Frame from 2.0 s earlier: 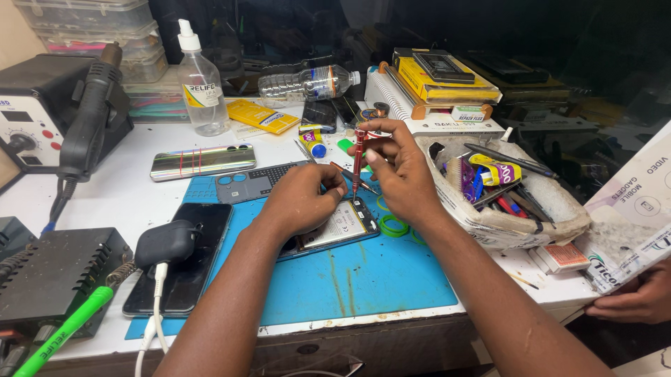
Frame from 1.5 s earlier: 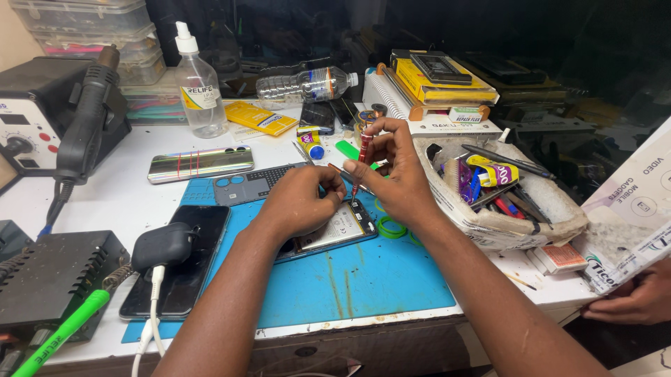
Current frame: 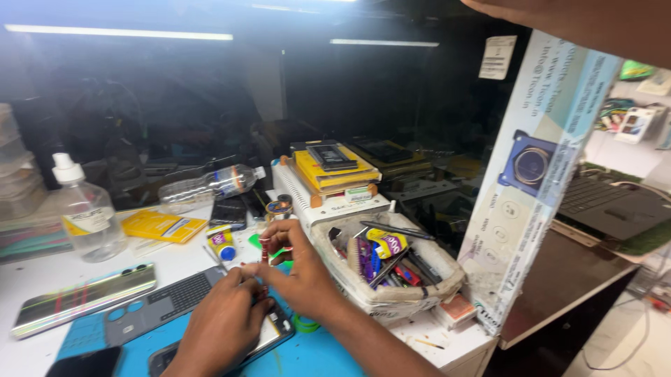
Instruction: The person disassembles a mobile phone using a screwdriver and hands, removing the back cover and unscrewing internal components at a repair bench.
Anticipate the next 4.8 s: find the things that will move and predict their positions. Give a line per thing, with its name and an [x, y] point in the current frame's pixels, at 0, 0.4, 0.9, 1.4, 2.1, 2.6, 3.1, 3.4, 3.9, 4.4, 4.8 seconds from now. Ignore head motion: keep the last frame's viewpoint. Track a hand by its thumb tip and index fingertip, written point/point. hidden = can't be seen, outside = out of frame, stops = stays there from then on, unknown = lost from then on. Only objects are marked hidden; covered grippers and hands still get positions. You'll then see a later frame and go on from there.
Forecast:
red precision screwdriver: [265, 264] [280, 246] [283, 247] [280, 252] [276, 255] [278, 256] [282, 261] [280, 258] [289, 240] [302, 266] [305, 272]
left hand: [270, 303]/[264, 292] [272, 299]/[262, 302] [269, 292]/[262, 297] [208, 264]/[203, 268] [277, 352]/[256, 300] [276, 354]/[258, 300] [276, 352]/[258, 301] [277, 351]/[261, 297] [251, 288]/[244, 259] [256, 293]/[243, 288] [233, 280]/[226, 285]
right hand: [256, 264]/[266, 235] [276, 248]/[286, 221] [279, 244]/[292, 219] [275, 250]/[286, 225] [275, 252]/[282, 227] [271, 262]/[283, 226] [273, 268]/[282, 230] [275, 263]/[285, 228] [281, 246]/[300, 214] [294, 272]/[308, 237] [298, 277]/[311, 244]

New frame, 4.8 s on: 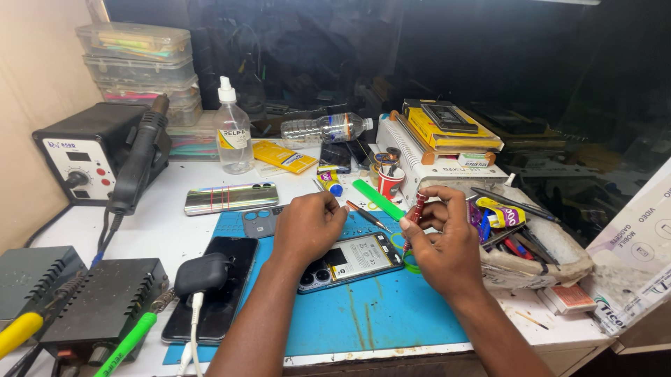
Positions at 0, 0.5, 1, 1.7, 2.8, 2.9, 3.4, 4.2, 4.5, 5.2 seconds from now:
red precision screwdriver: [414, 218] [406, 216] [406, 222] [407, 223] [411, 225] [409, 225] [414, 223] [430, 212] [429, 215] [353, 184]
left hand: [342, 212]/[334, 216] [344, 217]/[337, 219] [346, 215]/[337, 217] [346, 216]/[338, 218] [402, 261]/[394, 255] [401, 263]/[393, 254] [402, 263]/[395, 255] [393, 270]/[395, 256] [360, 211]/[362, 210] [289, 190]/[280, 184]
right hand: [407, 221]/[425, 192] [399, 221]/[413, 190] [397, 227]/[410, 194] [413, 216]/[417, 196] [412, 211]/[420, 194] [417, 211]/[417, 194] [410, 213]/[423, 192] [430, 207]/[447, 185] [431, 206]/[448, 185] [358, 180]/[368, 156]

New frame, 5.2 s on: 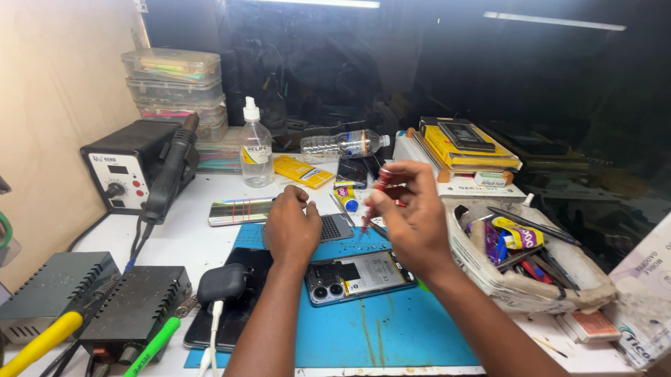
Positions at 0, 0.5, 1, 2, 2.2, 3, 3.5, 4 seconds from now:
red precision screwdriver: [373, 201] [350, 220] [346, 226] [339, 224] stops
left hand: [311, 205]/[303, 199] [311, 199]/[305, 198] [310, 197]/[302, 199] [311, 197]/[303, 199] [308, 196]/[302, 199] [302, 191]/[296, 194] stops
right hand: [378, 198]/[388, 175] [348, 215]/[360, 196] [346, 218]/[356, 200] [331, 237]/[348, 200] [340, 231]/[350, 198] [336, 236]/[345, 195] stops

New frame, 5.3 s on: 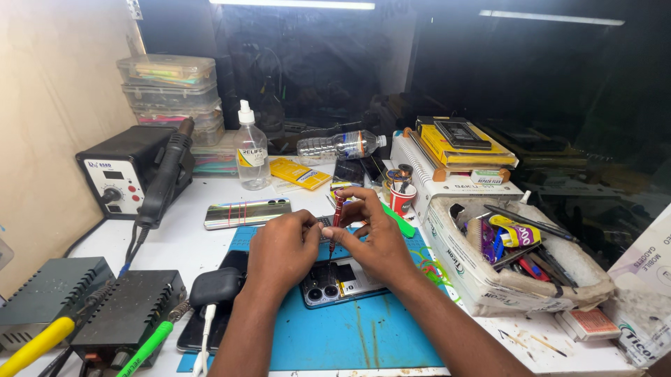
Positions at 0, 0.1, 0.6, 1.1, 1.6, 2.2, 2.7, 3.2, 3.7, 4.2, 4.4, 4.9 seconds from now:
red precision screwdriver: [335, 222] [335, 223] [342, 221] [336, 231] [336, 232] [335, 235] stops
left hand: [317, 228]/[313, 229] [318, 231]/[316, 231] [307, 235]/[313, 232] [296, 220]/[301, 216] [296, 220]/[300, 216] [297, 221]/[301, 216] [298, 223]/[302, 219] stops
right hand: [329, 232]/[341, 195] [332, 228]/[344, 193] [336, 227]/[350, 191] [330, 237]/[339, 199] [337, 235]/[340, 202] [331, 237]/[339, 205] [332, 236]/[338, 207] [332, 236]/[332, 211] [330, 234]/[336, 211] [336, 226]/[340, 208] stops

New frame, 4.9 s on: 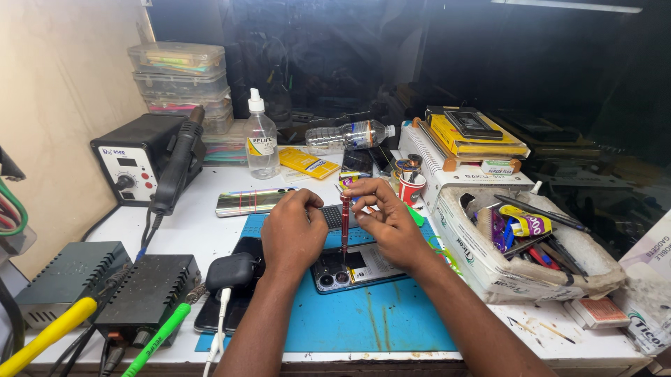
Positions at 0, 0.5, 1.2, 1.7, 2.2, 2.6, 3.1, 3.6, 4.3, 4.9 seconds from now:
red precision screwdriver: [345, 224] [345, 224] [345, 223] [348, 221] [343, 219] [357, 208] [336, 225] [332, 229] stops
left hand: [311, 210]/[317, 208] [312, 210]/[318, 208] [311, 209]/[317, 207] [310, 210]/[315, 207] [310, 209]/[315, 206] [314, 210]/[319, 207] [300, 198]/[303, 195] [300, 200]/[305, 196] [293, 195]/[297, 190] [289, 193]/[294, 188]
right hand: [351, 218]/[350, 194] [344, 221]/[350, 197] [346, 219]/[349, 196] [347, 218]/[352, 191] [342, 226]/[345, 189] [348, 212]/[365, 178] [333, 235]/[345, 201] [329, 239]/[339, 200] [333, 239]/[332, 207] [323, 228]/[333, 203]

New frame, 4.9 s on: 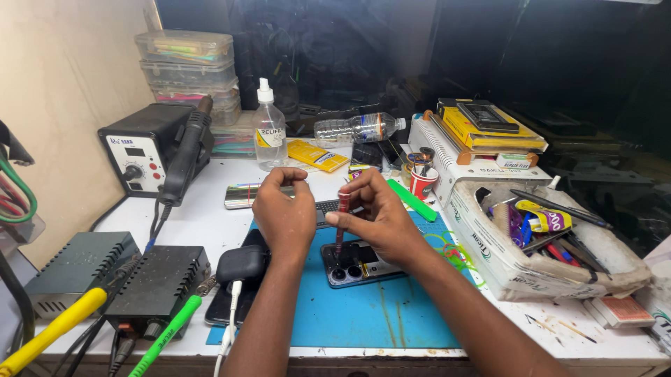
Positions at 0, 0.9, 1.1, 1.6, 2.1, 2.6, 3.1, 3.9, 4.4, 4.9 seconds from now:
left hand: [297, 182]/[302, 178] [300, 203]/[297, 198] [296, 224]/[296, 222] [306, 228]/[305, 222] [272, 199]/[216, 151] [293, 184]/[288, 171] [296, 186]/[290, 175] stops

